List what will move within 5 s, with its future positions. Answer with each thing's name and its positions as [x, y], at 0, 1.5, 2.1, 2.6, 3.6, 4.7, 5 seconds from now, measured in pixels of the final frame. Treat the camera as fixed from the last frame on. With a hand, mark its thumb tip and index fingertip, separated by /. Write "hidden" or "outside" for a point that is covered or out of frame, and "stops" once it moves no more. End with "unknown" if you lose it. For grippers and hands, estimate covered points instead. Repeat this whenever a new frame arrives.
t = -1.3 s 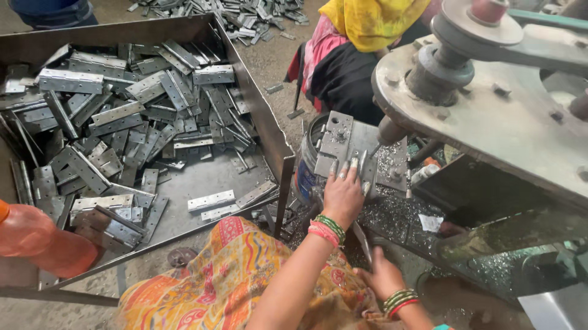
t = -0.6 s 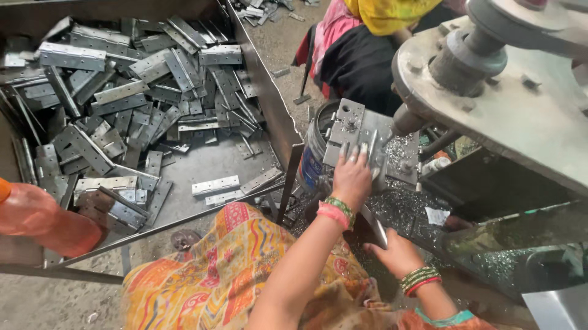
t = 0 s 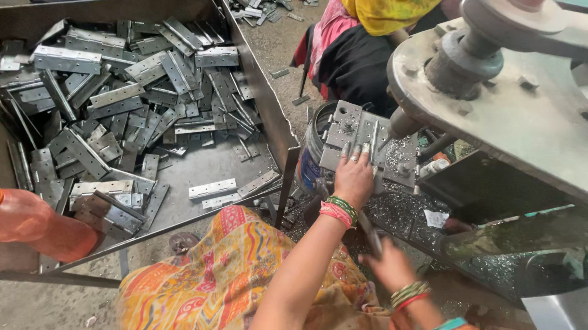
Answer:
metal drill press lever: [366, 227] [369, 214] [362, 219] [375, 231] [363, 234] [363, 236] [367, 225]
steel butt hinge: [373, 142] [375, 128] [375, 128] [375, 128] [375, 128] hidden hidden
steel butt hinge: [212, 189] [214, 187] [278, 149] [376, 176] [374, 148] [378, 130] [373, 134]
left hand: [367, 172]/[367, 161] [213, 187]/[217, 177] [277, 168]/[275, 155] [374, 206]/[363, 184] [368, 170]/[365, 159] [370, 150]/[369, 149] [363, 153]/[362, 149]
right hand: [363, 259]/[382, 252] [388, 245]/[405, 230] [375, 242]/[389, 229] [376, 248]/[389, 234] [361, 262]/[378, 254] [359, 260]/[376, 258] [363, 259]/[383, 253]

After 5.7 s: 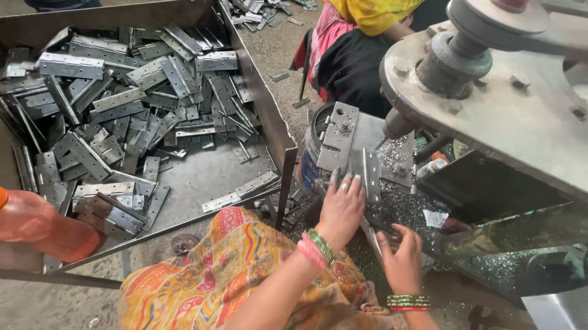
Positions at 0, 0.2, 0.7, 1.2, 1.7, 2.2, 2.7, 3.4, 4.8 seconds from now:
metal drill press lever: [368, 233] [367, 234] [366, 229] [362, 228] [363, 226] [362, 227] [361, 225] [354, 224] [348, 217]
steel butt hinge: [366, 175] [373, 196] [361, 166] [366, 163] [365, 155] [367, 148] [367, 136] [378, 131] [378, 131]
left hand: [360, 200]/[361, 186] [363, 205]/[365, 197] [355, 171]/[351, 152] [361, 187]/[358, 171] [363, 176]/[359, 164] [362, 174]/[361, 162] [360, 168]/[359, 160] [243, 165]/[238, 159] [261, 186]/[260, 169]
right hand: [380, 234]/[397, 224] [388, 235]/[403, 225] [387, 238]/[402, 228] [370, 249]/[388, 239] [361, 256]/[378, 248] [361, 258]/[378, 255] [362, 261]/[380, 257] [378, 245]/[396, 229] [377, 243]/[391, 232]

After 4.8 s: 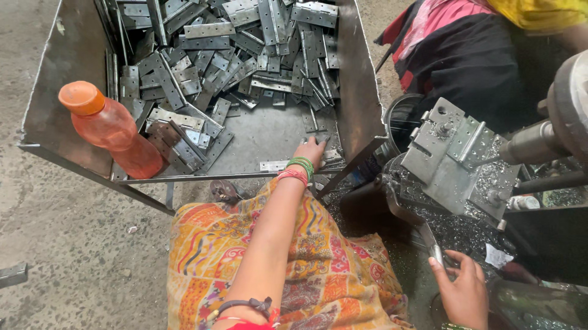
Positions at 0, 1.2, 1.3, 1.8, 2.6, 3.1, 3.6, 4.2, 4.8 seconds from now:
metal drill press lever: [424, 231] [525, 279] [533, 284] [541, 291] [559, 300] outside outside outside [525, 291]
steel butt hinge: [323, 156] [375, 142] [430, 137] [441, 169] [443, 220] [458, 257] [457, 259] [462, 200] [466, 186]
left hand: [320, 161]/[323, 144] [346, 158]/[353, 136] [383, 155]/[395, 135] [425, 175]/[436, 163] [419, 233]/[430, 213] [424, 262]/[437, 243] [446, 307]/[460, 261] [453, 228]/[463, 198] [453, 219]/[451, 195]
right hand: [433, 262]/[451, 255] [440, 268]/[457, 260] [441, 268]/[458, 261] [440, 268]/[460, 260] [454, 269]/[463, 253] [478, 264]/[476, 247] [480, 266]/[478, 252] [468, 260]/[475, 245] [441, 267]/[461, 255]

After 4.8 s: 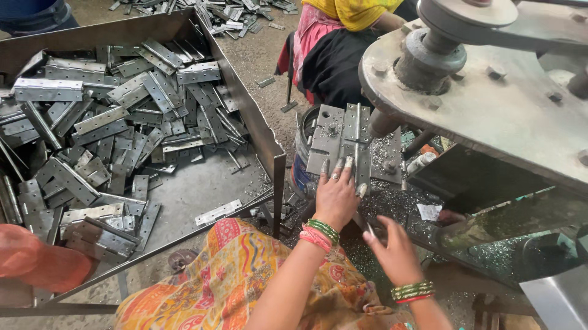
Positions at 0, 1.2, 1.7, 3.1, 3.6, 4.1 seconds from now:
metal drill press lever: [364, 225] [347, 238] [345, 235] [350, 230] [346, 238] [344, 241]
steel butt hinge: [356, 165] [355, 141] [356, 129] [349, 167] [352, 162] [351, 153]
left hand: [359, 194]/[351, 176] [353, 169]/[350, 161] [349, 156]/[348, 151] [353, 188]/[342, 173] [351, 189]/[345, 178] [348, 187]/[345, 176]
right hand: [371, 238]/[384, 221] [350, 268]/[367, 260] [351, 266]/[369, 257] [375, 238]/[397, 221] [349, 270]/[369, 250] [348, 278]/[365, 266]

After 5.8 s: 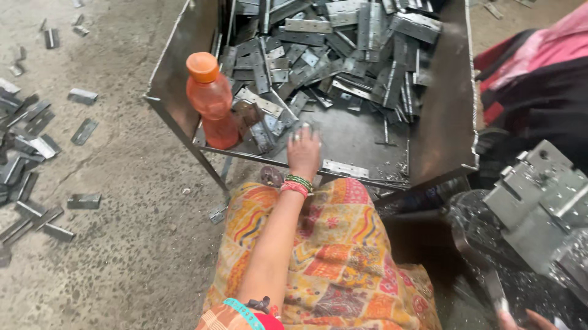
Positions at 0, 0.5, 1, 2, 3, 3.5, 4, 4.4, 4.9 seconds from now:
metal drill press lever: [482, 270] hidden hidden [477, 280] [479, 276] [476, 277] [475, 281] [497, 295] [499, 287]
steel butt hinge: [264, 128] [261, 125] [309, 138] [554, 228] [566, 207] [573, 197] [564, 203] [553, 267] [520, 208]
left hand: [318, 143]/[313, 131] [279, 143]/[267, 128] [306, 142]/[296, 130] [537, 245]/[524, 225] [526, 230]/[527, 218] [529, 223]/[528, 215] [522, 230]/[519, 225] [532, 270]/[537, 264] [517, 239]/[512, 210]

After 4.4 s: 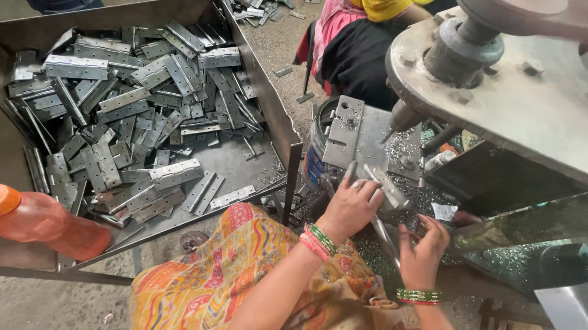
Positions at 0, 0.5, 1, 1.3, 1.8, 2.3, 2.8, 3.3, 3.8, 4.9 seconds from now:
steel butt hinge: [385, 188] [356, 158] [375, 156] [375, 147] [374, 145] [375, 137] [376, 132] stops
shiny steel butt hinge: [176, 173] [176, 173] [176, 173] [176, 173] [176, 173] [176, 173] [176, 173] [188, 178] [201, 189] [373, 160]
left hand: [378, 198]/[378, 192] [367, 180]/[354, 162] [372, 177]/[369, 165] [370, 170]/[366, 159] [367, 176]/[366, 165] [370, 174]/[367, 168] [356, 168]/[353, 162] [186, 168]/[186, 158] [213, 183]/[215, 179] [373, 182]/[366, 170]
right hand: [401, 227]/[422, 215] [399, 231]/[419, 219] [363, 258]/[386, 241] [369, 249]/[388, 237] [370, 253]/[390, 242] [368, 258]/[387, 248] [377, 260]/[395, 256] [390, 224]/[407, 213] [388, 236]/[403, 220] [375, 249]/[390, 234]

